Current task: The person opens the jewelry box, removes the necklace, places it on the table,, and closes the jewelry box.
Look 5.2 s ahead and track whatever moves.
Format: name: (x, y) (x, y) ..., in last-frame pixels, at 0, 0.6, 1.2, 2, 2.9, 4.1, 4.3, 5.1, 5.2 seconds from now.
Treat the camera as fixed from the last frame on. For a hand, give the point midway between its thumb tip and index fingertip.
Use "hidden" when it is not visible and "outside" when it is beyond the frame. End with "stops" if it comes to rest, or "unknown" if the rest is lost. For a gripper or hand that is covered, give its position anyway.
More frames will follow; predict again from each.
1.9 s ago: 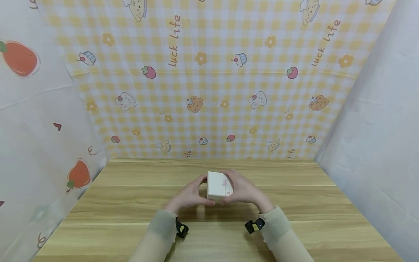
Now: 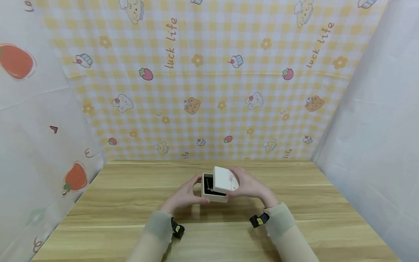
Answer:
white jewelry box lid with pink print: (227, 180) (230, 180) (235, 181) (244, 185) (247, 196) (248, 199) stops
right hand: (225, 183) (228, 183) (234, 184) (243, 189) (246, 197) (247, 202) stops

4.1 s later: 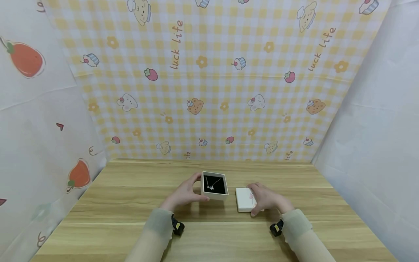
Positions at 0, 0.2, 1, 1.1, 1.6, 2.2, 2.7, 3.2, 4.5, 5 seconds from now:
right hand: (248, 202) (248, 202) (248, 203) (248, 202) (248, 203) (242, 194) (224, 185) (219, 183) stops

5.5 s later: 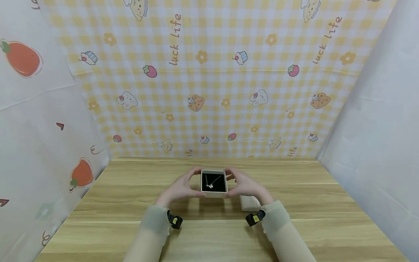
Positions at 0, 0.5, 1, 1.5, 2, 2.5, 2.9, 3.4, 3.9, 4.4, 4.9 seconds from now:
cream square jewelry box base: (213, 183) (213, 185) (212, 190) (211, 193) (211, 196) (210, 197) stops
silver necklace on black foam pad: (213, 183) (212, 185) (212, 189) (211, 192) (210, 193) (210, 195) stops
left hand: (203, 183) (202, 184) (201, 189) (201, 193) (200, 195) (199, 198) (199, 198) (198, 199) (198, 199) (197, 198) (196, 196)
right hand: (221, 184) (219, 185) (218, 190) (217, 193) (216, 196) stops

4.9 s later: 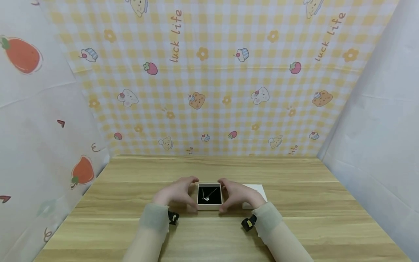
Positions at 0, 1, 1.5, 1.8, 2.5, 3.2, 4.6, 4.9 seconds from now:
left hand: (197, 194) (202, 191) (203, 194) (203, 196) (203, 197) (203, 196) (202, 190) (201, 186)

